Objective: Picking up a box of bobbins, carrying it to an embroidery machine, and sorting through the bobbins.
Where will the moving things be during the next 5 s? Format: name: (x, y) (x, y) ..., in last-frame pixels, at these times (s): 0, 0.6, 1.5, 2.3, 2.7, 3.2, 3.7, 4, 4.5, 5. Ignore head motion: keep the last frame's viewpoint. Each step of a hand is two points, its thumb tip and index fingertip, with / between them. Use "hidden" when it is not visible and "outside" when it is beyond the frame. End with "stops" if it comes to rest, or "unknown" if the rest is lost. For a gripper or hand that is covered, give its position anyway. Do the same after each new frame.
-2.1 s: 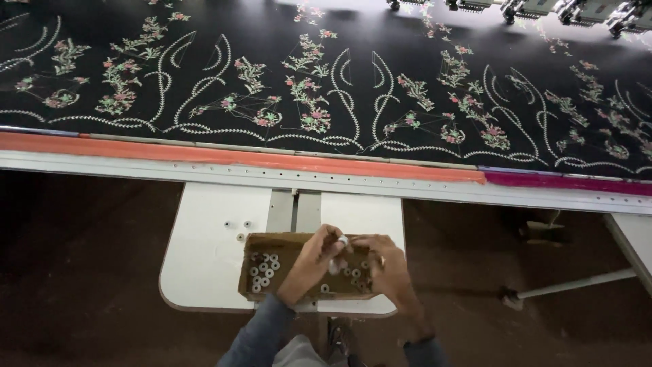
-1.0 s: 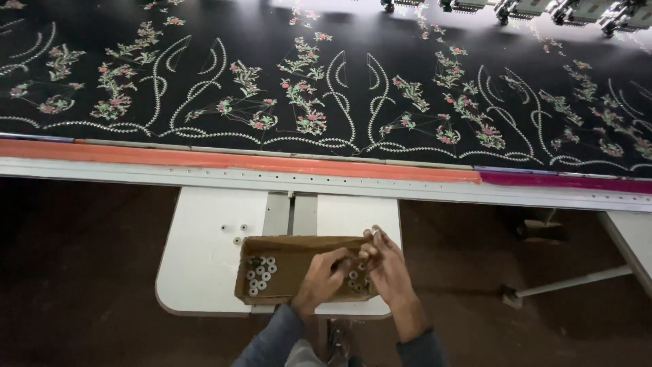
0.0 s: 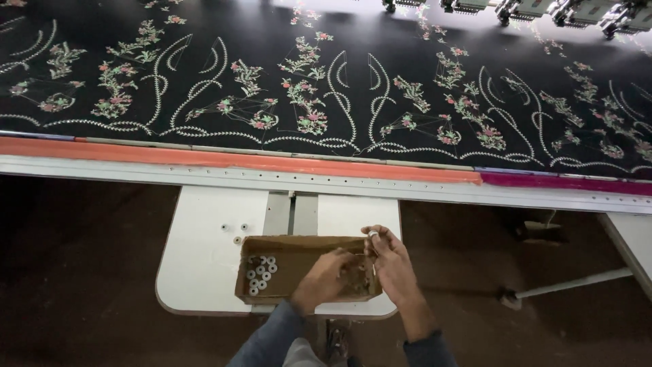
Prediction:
small white bobbin: (373, 234) (352, 237) (299, 251) hidden hidden hidden hidden hidden hidden hidden
left hand: (358, 274)/(364, 264) (348, 251)/(352, 244) (240, 256)/(243, 258) (210, 268)/(209, 269) (243, 235)/(249, 225) (317, 259)/(318, 255) (326, 258)/(330, 250) (328, 249)/(331, 241) (327, 253)/(333, 239) (335, 248)/(340, 250)
right hand: (375, 236)/(370, 234) (348, 239)/(349, 233) (296, 256)/(300, 254) (298, 263)/(297, 255) (343, 267)/(342, 263) (355, 264)/(350, 263) (342, 261)/(335, 246) (328, 270)/(326, 245) (362, 252)/(350, 247) (354, 272)/(341, 255)

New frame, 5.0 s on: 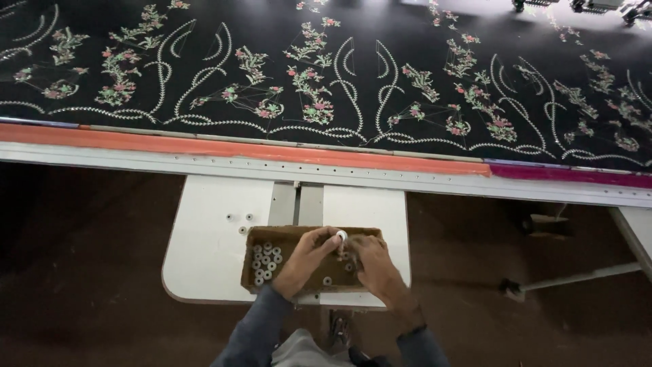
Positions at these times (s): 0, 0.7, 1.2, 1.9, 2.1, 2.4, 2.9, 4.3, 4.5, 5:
small white bobbin: (341, 236) (365, 230) (384, 221) (381, 227) (386, 228) (397, 223) (386, 229) (362, 233) (351, 235) hidden
left hand: (341, 238)/(346, 240) (364, 253)/(368, 234) (356, 247)/(363, 251) (360, 248)/(367, 254) (361, 247)/(371, 253) (364, 247)/(371, 245) (365, 251)/(374, 252) (351, 233)/(355, 240) (340, 228)/(345, 238) (282, 235)/(285, 245)
right hand: (360, 262)/(347, 245) (365, 229)/(361, 227) (389, 217)/(380, 220) (386, 222)/(375, 223) (391, 223)/(381, 224) (400, 219)/(391, 220) (391, 224)/(379, 225) (367, 228)/(361, 228) (347, 240)/(349, 231) (309, 248)/(307, 241)

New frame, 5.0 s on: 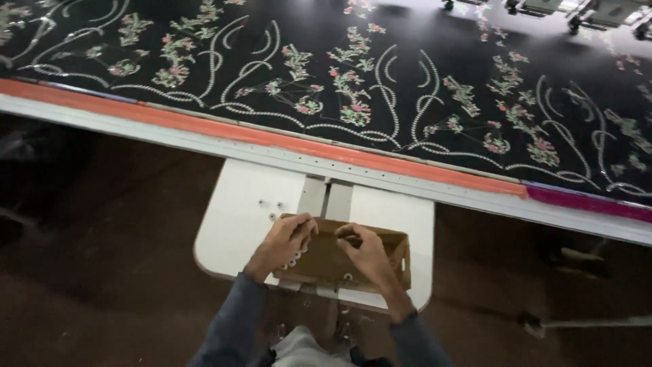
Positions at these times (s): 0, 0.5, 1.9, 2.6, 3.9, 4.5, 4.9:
small white bobbin: hidden hidden hidden (391, 246) (413, 219) (420, 222) (395, 232)
left hand: (315, 224)/(316, 235) (243, 217)/(252, 225) (360, 251)/(363, 238) (394, 261)/(395, 233) (383, 253)/(384, 255) (389, 241)/(389, 252) (386, 250)/(393, 249)
right hand: (338, 241)/(336, 234) (321, 242)/(317, 237) (370, 259)/(371, 239) (391, 251)/(393, 245) (413, 227)/(411, 219) (418, 228)/(414, 221) (394, 235)/(388, 229)

